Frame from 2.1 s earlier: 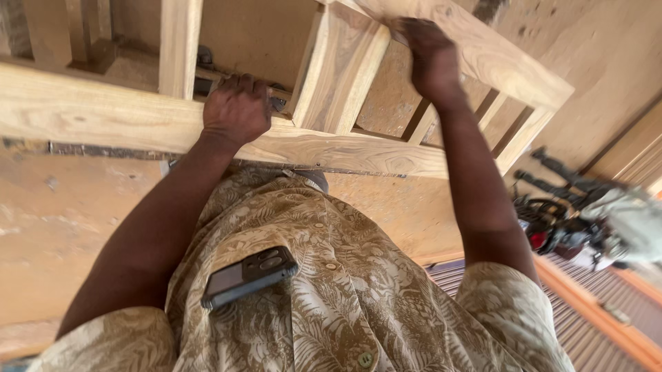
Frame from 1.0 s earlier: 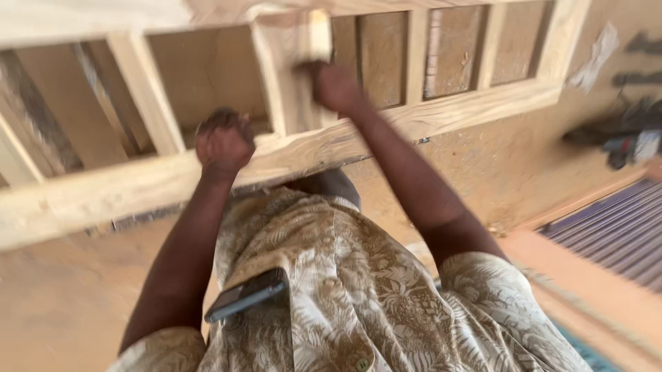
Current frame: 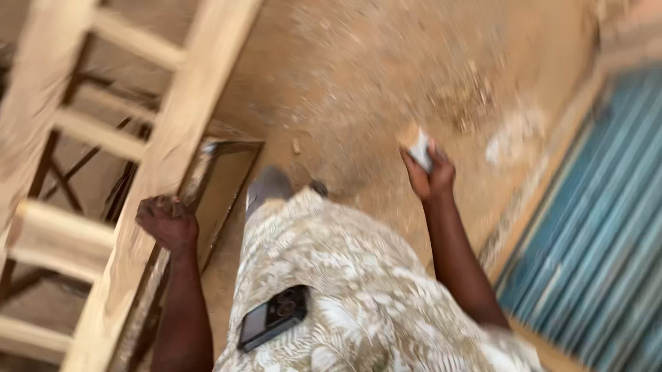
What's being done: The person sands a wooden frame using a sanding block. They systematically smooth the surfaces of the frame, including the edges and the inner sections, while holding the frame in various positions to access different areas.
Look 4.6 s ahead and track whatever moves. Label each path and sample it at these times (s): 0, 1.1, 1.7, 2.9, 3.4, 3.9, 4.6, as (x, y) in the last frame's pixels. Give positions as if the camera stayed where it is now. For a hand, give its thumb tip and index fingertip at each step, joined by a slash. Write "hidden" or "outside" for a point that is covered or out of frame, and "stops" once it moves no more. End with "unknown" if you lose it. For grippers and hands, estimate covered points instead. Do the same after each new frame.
small metal scraper with brown filler: (417, 147) outside outside outside outside outside outside
left hand: (173, 195)/(164, 197) outside outside outside outside outside outside
right hand: (434, 143)/(424, 130) outside outside outside outside outside outside

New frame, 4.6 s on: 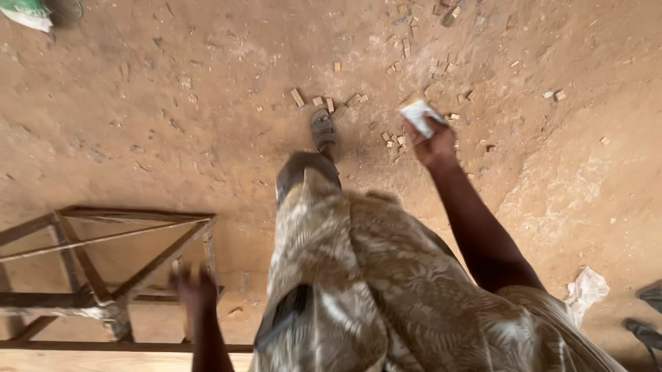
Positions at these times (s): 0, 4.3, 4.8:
small metal scraper with brown filler: (419, 116) outside outside
right hand: (432, 111)/(425, 101) outside outside

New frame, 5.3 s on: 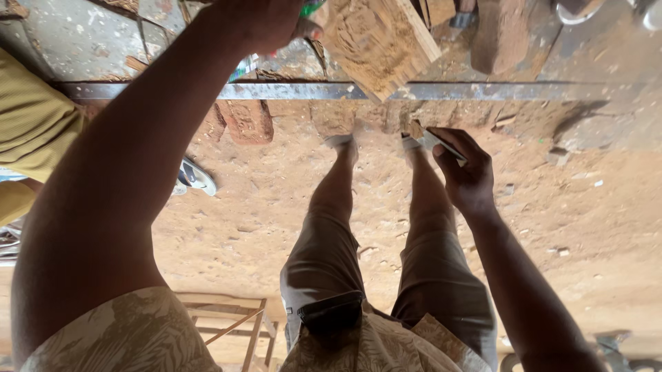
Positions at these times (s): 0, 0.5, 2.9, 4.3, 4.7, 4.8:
green, red and white plastic sachet: (248, 62) (294, 83) hidden hidden hidden hidden
left hand: (312, 23)/(302, 3) (329, 55)/(317, 48) (369, 103)/(342, 83) (371, 98)/(351, 80) (365, 99)/(344, 79) (366, 98)/(346, 78)
right hand: (437, 148)/(434, 130) (438, 139)/(436, 123) (391, 46)/(366, 31) (388, 32)/(369, 20) (380, 43)/(363, 30) (379, 54)/(362, 43)

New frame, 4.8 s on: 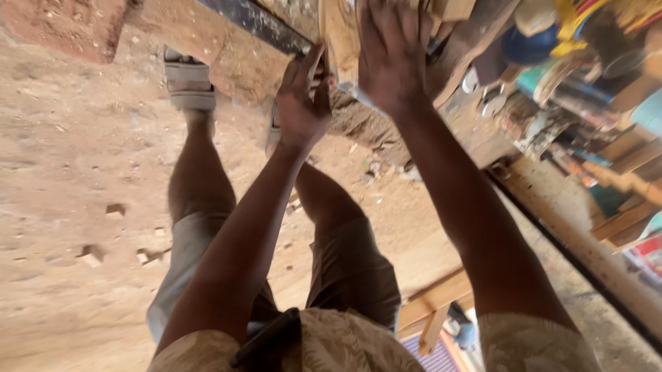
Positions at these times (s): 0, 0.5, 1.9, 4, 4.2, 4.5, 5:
right hand: (378, 34)/(372, 9) (375, 30)/(364, 6) (396, 30)/(390, 1) unknown

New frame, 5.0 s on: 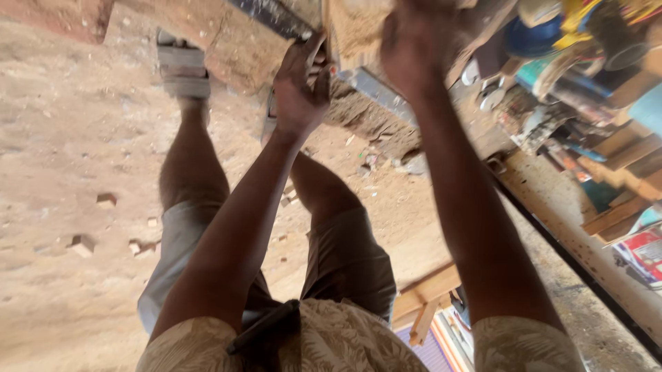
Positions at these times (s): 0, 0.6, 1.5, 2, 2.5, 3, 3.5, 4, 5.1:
small metal scraper with brown filler: hidden hidden hidden hidden (539, 244) (377, 293) outside outside outside
left hand: (325, 65)/(321, 28) (324, 63)/(320, 31) (326, 65)/(321, 32) (326, 67)/(319, 35) (130, 218)/(115, 195) (203, 323)/(194, 317) outside/(199, 363) outside outside

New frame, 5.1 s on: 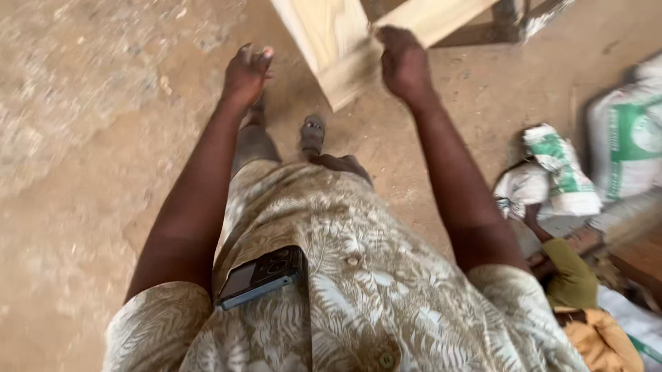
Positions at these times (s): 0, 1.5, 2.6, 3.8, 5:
small metal scraper with brown filler: (379, 33) (352, 50) (344, 51) (336, 67) hidden
left hand: (271, 56)/(256, 53) (288, 2)/outside (294, 26)/(292, 23) (289, 11)/outside outside
right hand: (389, 51)/(379, 31) (368, 64)/(360, 45) (345, 69)/(333, 57) (352, 77)/(338, 82) unknown

